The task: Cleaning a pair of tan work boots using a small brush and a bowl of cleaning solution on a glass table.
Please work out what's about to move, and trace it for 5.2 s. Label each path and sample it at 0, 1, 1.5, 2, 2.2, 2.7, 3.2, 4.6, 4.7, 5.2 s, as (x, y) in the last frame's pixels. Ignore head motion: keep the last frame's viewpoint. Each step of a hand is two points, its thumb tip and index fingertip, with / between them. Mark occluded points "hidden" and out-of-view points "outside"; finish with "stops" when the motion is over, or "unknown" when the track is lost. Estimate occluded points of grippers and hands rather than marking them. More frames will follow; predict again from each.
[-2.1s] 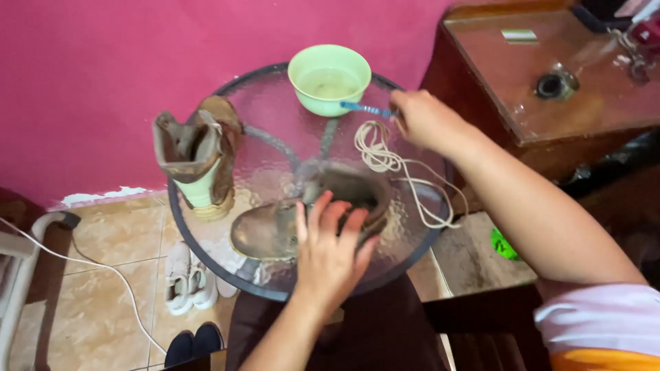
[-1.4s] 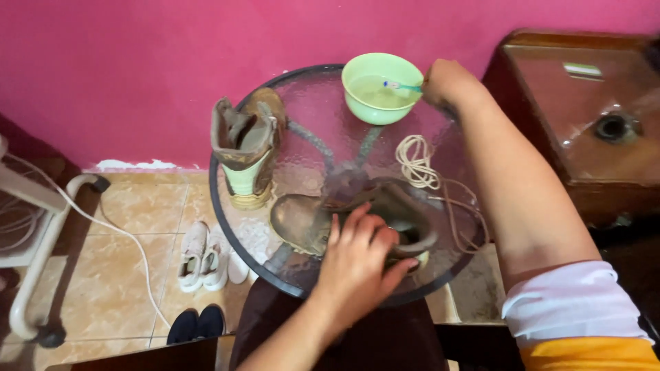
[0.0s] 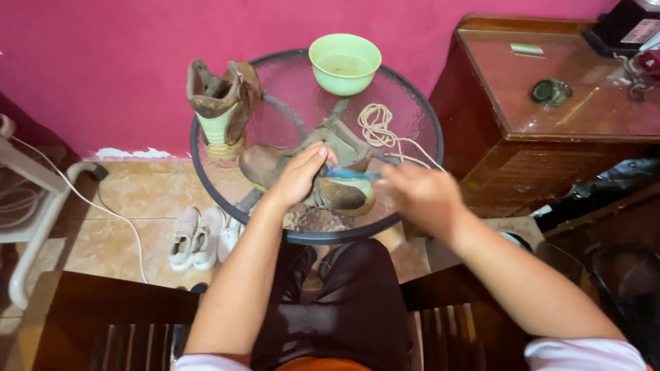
blue toothbrush: (357, 175) (379, 166) (353, 187) (355, 212) (354, 194) (362, 195) (374, 194) (353, 187) (348, 195) (364, 197)
left hand: (326, 147)/(335, 162) (334, 156)/(337, 171) (334, 153)/(339, 166) (334, 152)/(339, 164) (336, 151)/(340, 163) (335, 150)/(341, 158) (332, 154)/(340, 156) (331, 156)/(340, 159) (332, 155)/(342, 158) (335, 166)/(334, 177)
right hand: (387, 184)/(382, 173) (401, 173)/(395, 160) (387, 197)/(377, 182) (383, 212)/(384, 205) (386, 205)/(378, 189) (391, 198)/(383, 188) (400, 196)/(397, 187) (382, 197)/(378, 187) (380, 203)/(377, 192) (389, 200)/(384, 186)

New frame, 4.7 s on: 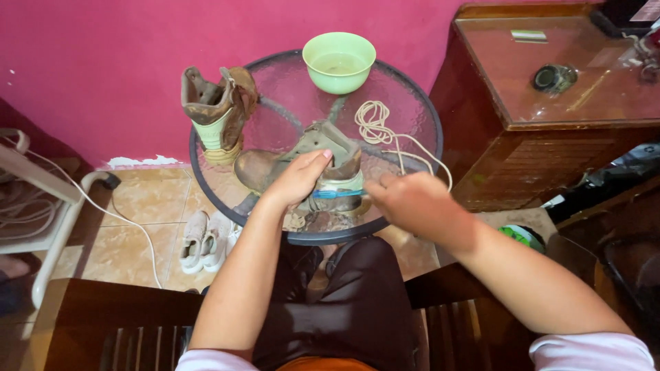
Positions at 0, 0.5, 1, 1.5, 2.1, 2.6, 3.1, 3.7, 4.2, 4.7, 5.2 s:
tan work boot: (305, 170) (311, 178) (312, 178) (313, 182) (313, 183) (313, 184) (312, 182) (313, 181) (316, 184) (309, 182) (318, 181)
blue toothbrush: (343, 193) (359, 195) (370, 168) (381, 153) (370, 175) (376, 161) (358, 196) (365, 192) (401, 131) (369, 191) (367, 168)
left hand: (326, 153)/(337, 156) (329, 165)/(329, 176) (327, 173)/(329, 180) (325, 178)/(328, 184) (323, 181)/(327, 187) (325, 179)/(325, 187) (329, 171)/(316, 189) (330, 175)/(312, 187) (327, 178)/(319, 191) (354, 203)/(338, 187) (337, 206)/(322, 199)
right hand: (375, 200)/(372, 189) (383, 196)/(379, 183) (390, 176)/(393, 171) (401, 162)/(405, 161) (385, 181)/(389, 178) (396, 168)/(405, 172) (376, 193)/(388, 190) (385, 190)/(394, 194) (416, 146)/(414, 153) (384, 194)/(383, 193) (381, 177)/(389, 185)

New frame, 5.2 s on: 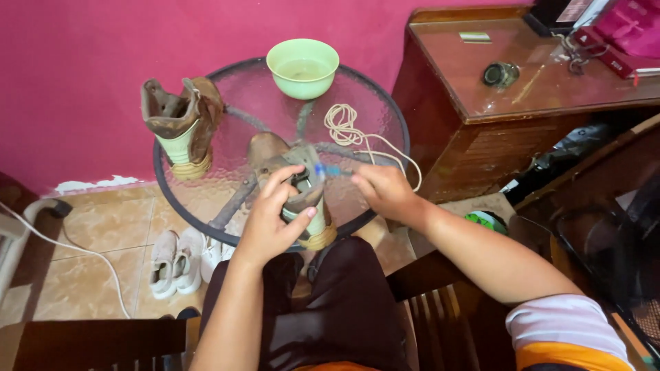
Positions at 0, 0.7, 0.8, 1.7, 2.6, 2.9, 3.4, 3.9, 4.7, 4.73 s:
blue toothbrush: (339, 171) (340, 192) (336, 197) (327, 202) (332, 207) (320, 203) (312, 210) (333, 181) (343, 162) (337, 178)
left hand: (314, 212)/(298, 205) (305, 208)/(304, 197) (305, 207)/(307, 195) (301, 210)/(293, 210) (288, 199)/(288, 210) (276, 190)/(286, 210) (284, 184)/(291, 205) (286, 185)/(291, 208) (289, 183)/(298, 206) (289, 183)/(297, 206)
right hand: (354, 178)/(362, 185) (354, 191)/(349, 183) (352, 194)/(348, 190) (347, 200)/(345, 192) (349, 205)/(342, 193) (339, 207)/(343, 204) (333, 211)/(343, 210) (349, 189)/(358, 187) (363, 180)/(363, 173) (356, 188)/(356, 180)

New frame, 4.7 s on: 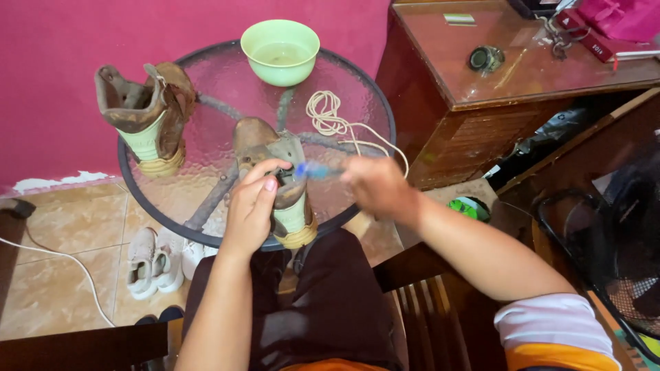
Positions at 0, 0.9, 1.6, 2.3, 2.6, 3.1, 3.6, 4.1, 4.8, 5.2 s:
tan work boot: (275, 180) (276, 181) (276, 181) (275, 181) (276, 182) (272, 182) (263, 184) (276, 179) (286, 197) (288, 196)
blue toothbrush: (323, 171) (312, 187) (306, 192) (305, 199) (334, 145) (319, 176) (327, 158) (300, 186) (304, 161) (296, 183)
left hand: (271, 179)/(281, 203) (270, 180)/(285, 197) (272, 177)/(287, 195) (271, 177)/(286, 195) (271, 179)/(284, 197) (266, 178)/(285, 192) (242, 170)/(261, 185) (274, 202)/(260, 200) (273, 203)/(246, 210) (271, 202)/(249, 209)
right hand: (343, 180)/(343, 172) (331, 189)/(343, 188) (328, 192)/(336, 194) (326, 198)/(336, 197) (352, 158)/(353, 154) (339, 186)/(341, 185) (346, 168)/(341, 160) (320, 192)/(316, 185) (326, 173)/(335, 177) (319, 200)/(317, 199)

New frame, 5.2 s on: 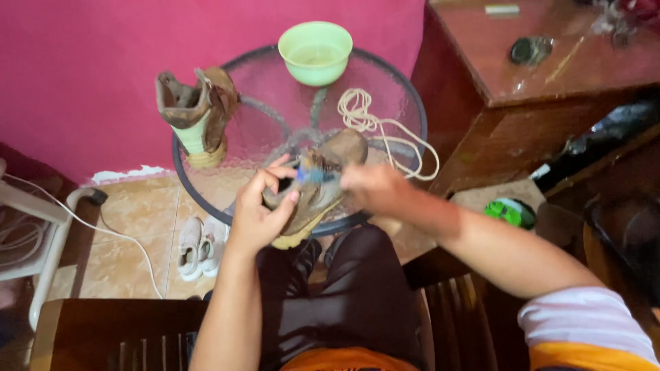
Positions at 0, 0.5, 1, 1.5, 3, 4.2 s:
tan work boot: (312, 187) (315, 186) (314, 187) (313, 187) (310, 168) (293, 138)
blue toothbrush: (323, 176) (329, 159) (320, 187) (330, 180) (336, 61) (308, 163)
left hand: (297, 192)/(276, 198) (294, 190)/(277, 198) (294, 188)/(275, 197) (291, 185)/(273, 192) (293, 200)/(266, 163) (264, 152)/(239, 141)
right hand: (344, 194)/(342, 193) (346, 200)/(348, 200) (342, 198)/(349, 198) (353, 189)/(359, 190) (351, 50)/(350, 51) (338, 162)/(333, 154)

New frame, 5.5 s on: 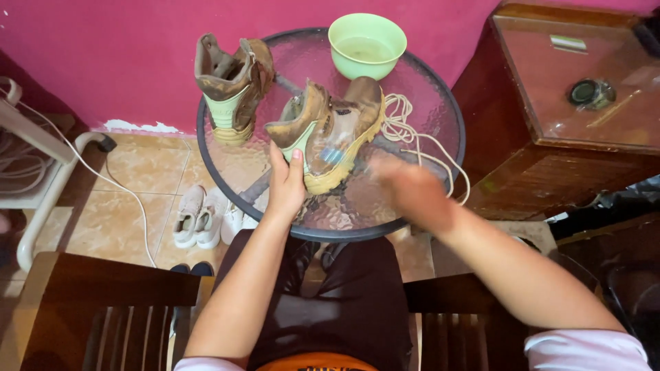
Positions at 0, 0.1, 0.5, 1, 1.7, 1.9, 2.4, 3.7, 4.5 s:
blue toothbrush: (349, 162) (342, 166) (368, 143) (381, 130) (387, 124) (361, 141) (353, 158) (339, 169) (355, 151)
left hand: (298, 149)/(275, 128) (296, 151)/(274, 129) (300, 157)/(278, 134) (312, 163)/(305, 134) (314, 154)/(323, 127) (308, 157)/(314, 130) (298, 154)/(304, 125) (291, 156)/(290, 126) (296, 167)/(302, 141)
right hand: (379, 180)/(374, 167) (384, 169)/(379, 157) (382, 156)/(388, 155) (399, 151)/(399, 152) (400, 146)/(399, 143) (401, 156)/(396, 152) (373, 178)/(367, 166) (365, 187)/(356, 176) (404, 149)/(401, 143)

